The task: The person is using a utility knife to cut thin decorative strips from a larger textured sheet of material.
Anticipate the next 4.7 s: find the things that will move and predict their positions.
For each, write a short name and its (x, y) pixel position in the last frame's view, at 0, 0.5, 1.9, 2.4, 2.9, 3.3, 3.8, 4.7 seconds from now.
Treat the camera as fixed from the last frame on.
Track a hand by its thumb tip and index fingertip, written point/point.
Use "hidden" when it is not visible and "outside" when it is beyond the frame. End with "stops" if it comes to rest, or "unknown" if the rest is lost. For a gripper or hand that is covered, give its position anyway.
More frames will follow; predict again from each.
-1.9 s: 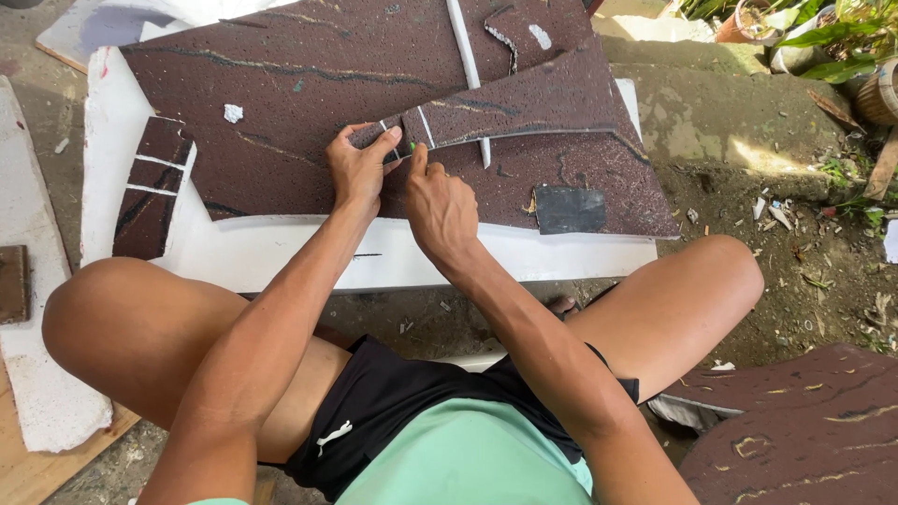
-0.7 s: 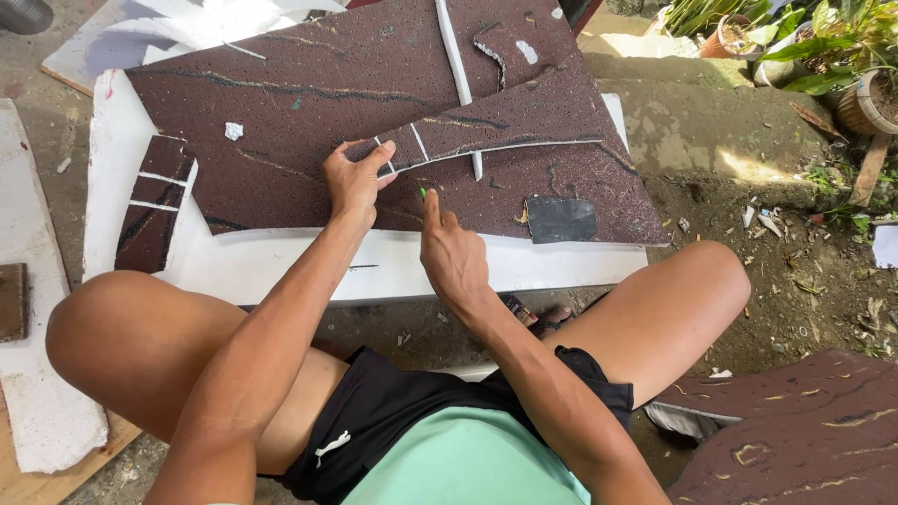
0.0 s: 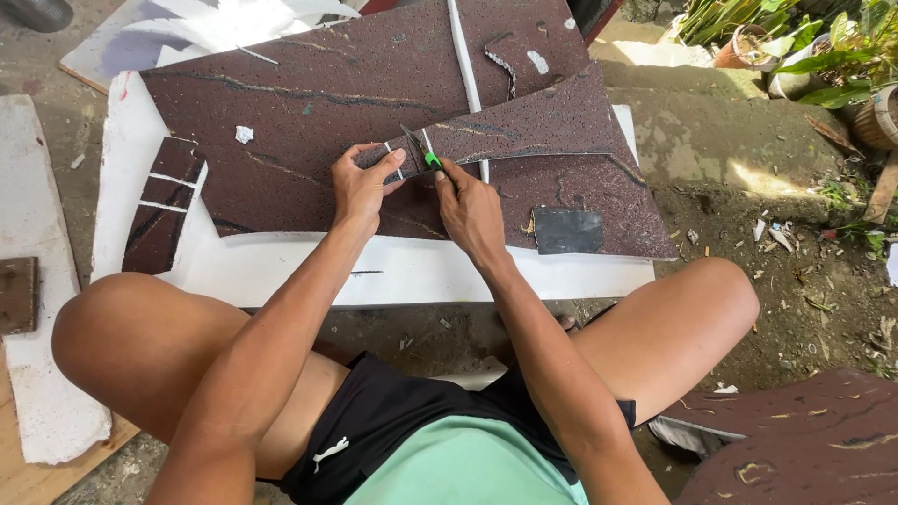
green utility knife: (431, 159) (447, 153) (498, 187) (429, 173) (421, 174) (420, 180) (425, 194) (433, 224)
curved tapered brown foam piece: (491, 135) (492, 133) (465, 165) (469, 164) (465, 166) stops
left hand: (405, 149)/(385, 146) (400, 146)/(380, 142) (403, 175)/(398, 163) (400, 179)/(391, 172) (400, 181)/(394, 171) (400, 180)/(394, 172) stops
right hand: (443, 179)/(437, 165) (457, 170)/(447, 168) (491, 192)/(468, 212) (436, 187)/(436, 183) (429, 187)/(425, 181) (427, 192)/(422, 184) (434, 206)/(429, 198) (442, 240)/(437, 233)

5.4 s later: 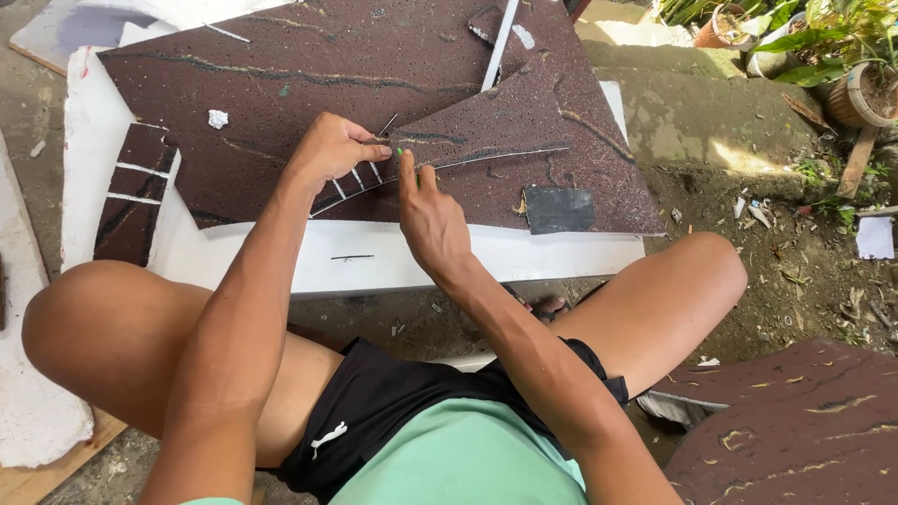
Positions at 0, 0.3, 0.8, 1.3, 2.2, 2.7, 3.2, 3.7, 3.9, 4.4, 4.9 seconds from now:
green utility knife: (401, 151) (398, 155) (399, 163) (408, 181) (431, 207) (418, 171) (409, 153) (416, 184) (441, 187) (445, 167) (494, 156)
curved tapered brown foam piece: (452, 137) (449, 139) (449, 139) (450, 141) (450, 139) (441, 142) (442, 142) (441, 145) (445, 139) (455, 111) (443, 129)
left hand: (390, 155)/(380, 147) (390, 154)/(381, 145) (389, 153)/(380, 144) (386, 154)/(380, 145) (382, 153)/(375, 137) (383, 159)/(381, 142) (385, 160)/(383, 145) (385, 156)/(382, 145) (382, 154)/(381, 136) (376, 132)/(384, 110) (364, 143)/(375, 123)
right hand: (421, 199)/(411, 156) (419, 201)/(407, 160) (417, 203)/(408, 166) (428, 225)/(420, 186) (447, 235)/(440, 208) (431, 192)/(423, 180) (426, 172)/(417, 160) (433, 203)/(425, 190) (450, 207)/(441, 195) (430, 186)/(427, 174) (474, 158)/(476, 141)

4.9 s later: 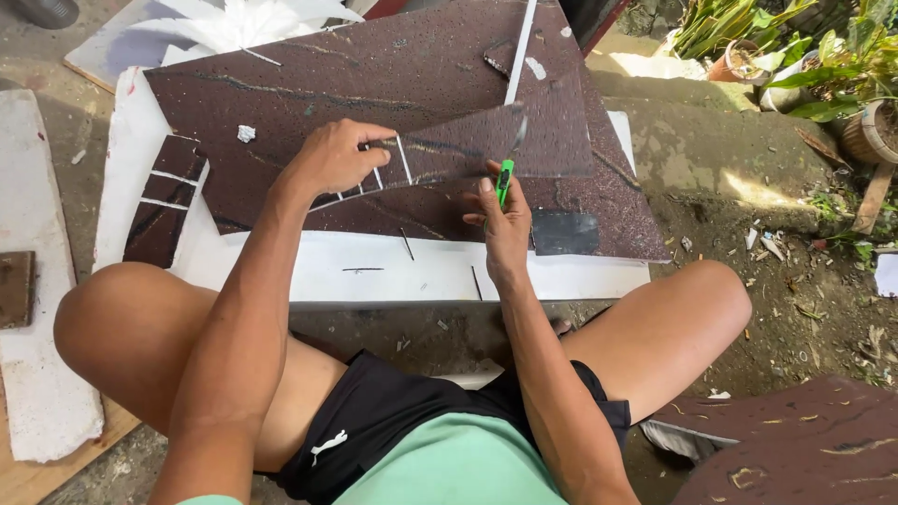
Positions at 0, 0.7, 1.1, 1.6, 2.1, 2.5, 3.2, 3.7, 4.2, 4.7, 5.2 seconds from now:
green utility knife: (504, 178) (434, 175) (409, 173) (410, 170) (411, 183) (420, 206) (448, 227) (400, 165) (396, 165) (396, 163) (398, 172)
curved tapered brown foam piece: (456, 151) (424, 167) (426, 164) (426, 163) (423, 166) (427, 170) (423, 155) stops
left hand: (382, 163)/(393, 144) (385, 175)/(384, 161) stops
right hand: (484, 180)/(487, 164) (442, 192)/(438, 182) (419, 188)/(413, 177) (419, 183)/(415, 173) (422, 198)/(414, 185) (430, 218)/(422, 207) (456, 244)/(454, 232) (419, 207)/(407, 169) (415, 206)/(404, 167) stops

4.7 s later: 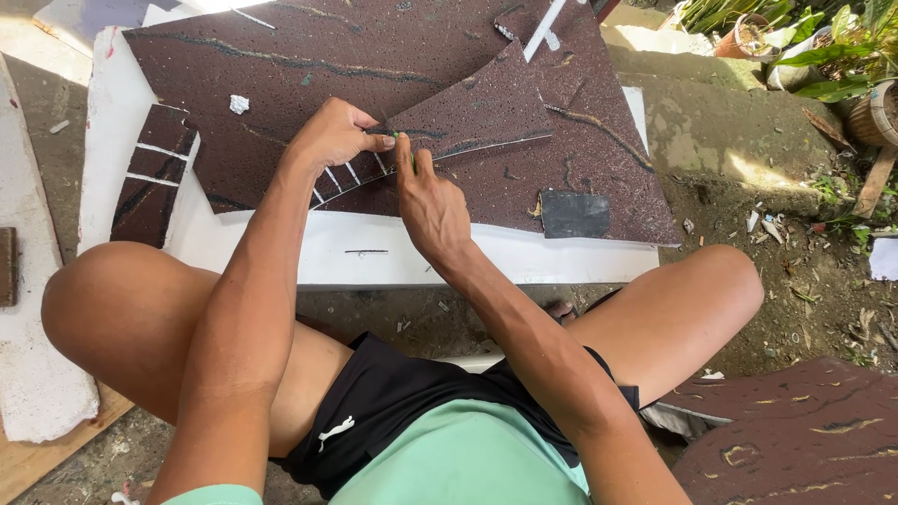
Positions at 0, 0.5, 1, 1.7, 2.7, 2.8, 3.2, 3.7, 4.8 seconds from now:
green utility knife: (400, 139) (402, 149) (402, 149) (400, 144) (415, 175) (418, 180) (434, 196) (479, 162) (451, 150)
curved tapered brown foam piece: (427, 130) (428, 131) (427, 130) (428, 130) (429, 131) (429, 132) (427, 138) (434, 148) (424, 151)
left hand: (389, 143)/(382, 134) (391, 140)/(384, 133) (390, 142)/(384, 134) (388, 141)/(382, 132) (396, 142)/(384, 132) (395, 141)/(378, 128) (388, 145)/(387, 122) (406, 128)/(394, 139) (413, 157)/(402, 141)
right hand: (420, 180)/(406, 136) (415, 182)/(404, 141) (417, 188)/(405, 142) (416, 185)/(408, 144) (433, 220)/(425, 176) (439, 227)/(428, 182) (448, 240)/(442, 198) (482, 183)/(480, 163) (460, 169)/(456, 154)

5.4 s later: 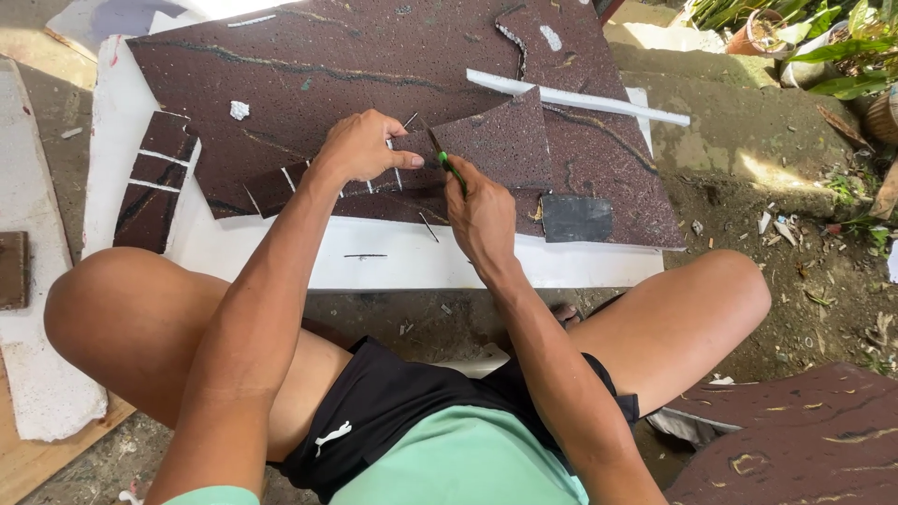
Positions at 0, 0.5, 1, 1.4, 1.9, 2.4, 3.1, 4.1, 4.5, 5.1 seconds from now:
green utility knife: (443, 159) (441, 158) (446, 186) (449, 207) (477, 196) (433, 153) (436, 159) (429, 157) (431, 165) (437, 179)
left hand: (417, 159)/(405, 144) (414, 157)/(407, 144) (412, 156)/(405, 143) (414, 156)/(405, 144) (408, 151)/(400, 143) (408, 147)/(398, 142) (412, 150)/(401, 143) (411, 146)/(401, 140) stops
right hand: (453, 176)/(447, 161) (452, 177)/(443, 159) (459, 206)/(449, 190) (460, 227)/(453, 212) (487, 218)/(481, 197) (451, 196)/(439, 151) (450, 196)/(438, 151) (439, 190)/(432, 150) (440, 206)/(435, 166) (451, 225)/(444, 184)

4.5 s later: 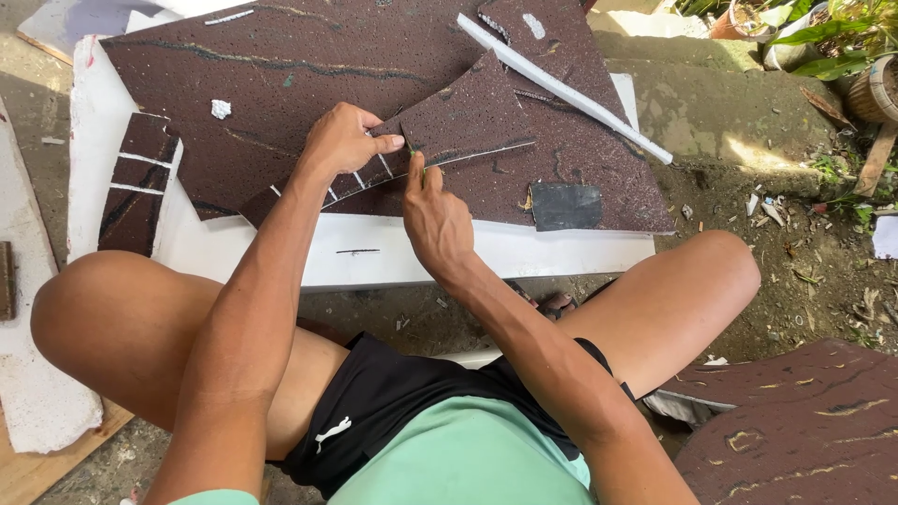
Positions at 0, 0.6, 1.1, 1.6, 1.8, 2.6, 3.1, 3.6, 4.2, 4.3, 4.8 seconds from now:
green utility knife: (417, 159) (423, 172) (425, 178) (434, 191) (431, 182) (521, 144) (528, 140) (428, 139) (426, 143) (425, 147) (436, 170)
curved tapered brown foam piece: (403, 146) (403, 146) (405, 145) (404, 142) (403, 142) (388, 136) (375, 172) (371, 183) stops
left hand: (394, 142)/(383, 135) (391, 138)/(383, 131) (390, 141)/(382, 132) (388, 137)/(381, 133) (387, 136)/(380, 132) (372, 123)/(380, 116) (403, 155)/(392, 137) (402, 156)/(388, 141) (405, 157)/(391, 144) (400, 156)/(390, 143) (398, 154)/(389, 142)
right hand: (428, 199)/(420, 159) (439, 218)/(430, 177) (445, 226)/(435, 184) (450, 236)/(442, 195) (445, 224)/(440, 184) (492, 157)/(513, 142) (501, 144)/(510, 141) (437, 157)/(431, 144) (434, 158)/(427, 147) (436, 164)/(428, 151) (447, 183)/(441, 171)

